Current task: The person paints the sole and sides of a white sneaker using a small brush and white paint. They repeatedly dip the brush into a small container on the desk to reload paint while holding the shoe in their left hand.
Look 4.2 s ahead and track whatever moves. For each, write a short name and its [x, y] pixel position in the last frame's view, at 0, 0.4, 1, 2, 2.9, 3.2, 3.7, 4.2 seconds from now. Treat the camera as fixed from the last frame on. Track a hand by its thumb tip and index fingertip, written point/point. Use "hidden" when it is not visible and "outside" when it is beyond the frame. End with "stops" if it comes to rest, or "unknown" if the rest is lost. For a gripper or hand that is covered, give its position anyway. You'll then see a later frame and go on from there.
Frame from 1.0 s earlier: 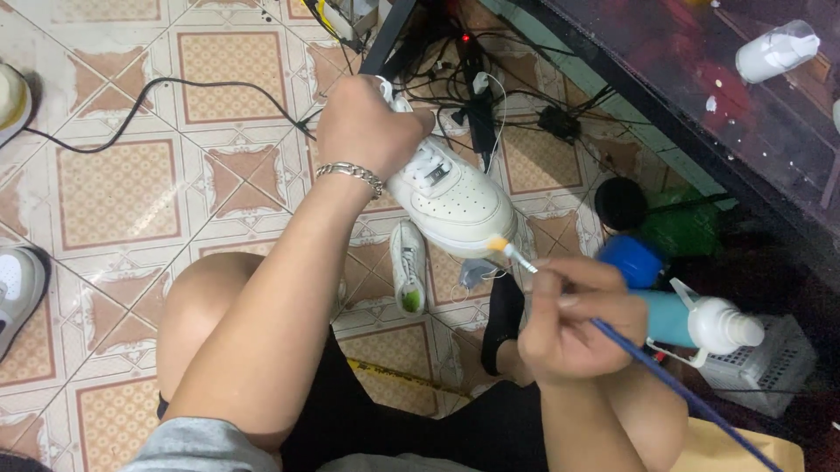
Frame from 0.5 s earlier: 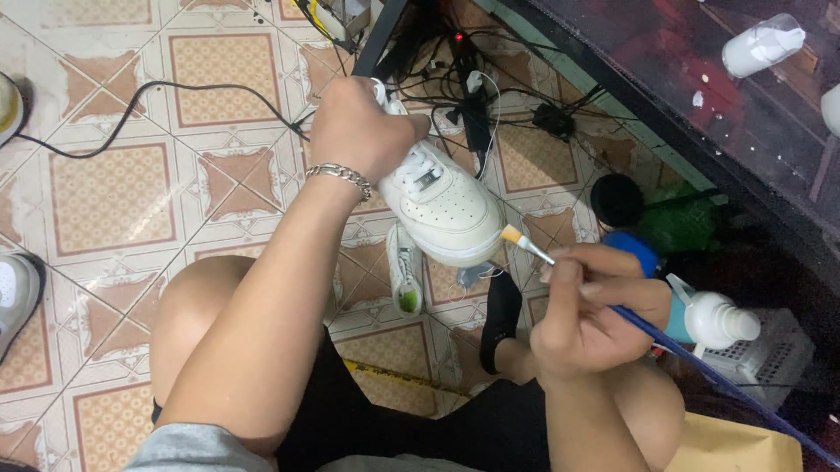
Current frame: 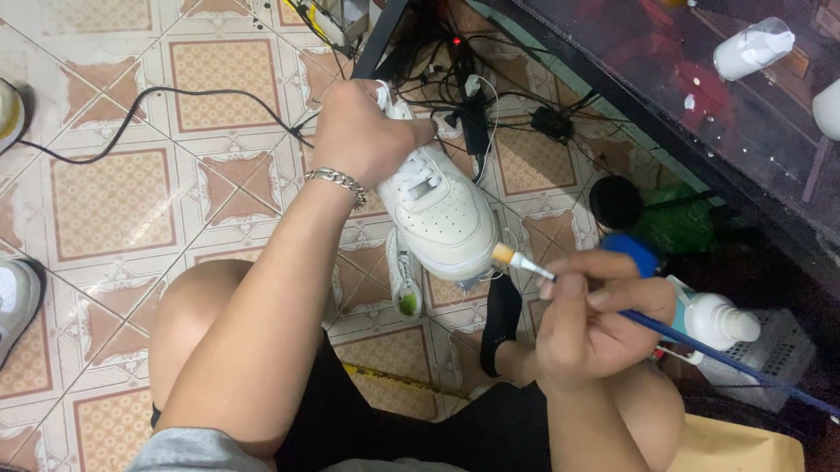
white sneaker: [428, 199] [426, 198] [426, 201] [430, 193] [432, 190] [430, 187] [408, 107] [356, 88]
blue-handled paintbrush: [656, 328] [659, 312] [660, 307] [638, 358] [533, 369] [545, 362] [671, 298] [659, 281]
left hand: [431, 132]/[377, 129] [431, 131]/[379, 125] [432, 131]/[379, 128] [418, 131]/[376, 136] [417, 125]/[378, 137] [418, 113]/[373, 127] [369, 95]/[371, 88] [323, 89]/[331, 69]
right hand: [575, 270]/[604, 300] [572, 265]/[600, 290] [574, 254]/[602, 280] [568, 288]/[598, 317] [486, 319]/[508, 334] [503, 316]/[513, 328] [640, 247]/[656, 276] [605, 226]/[617, 246]

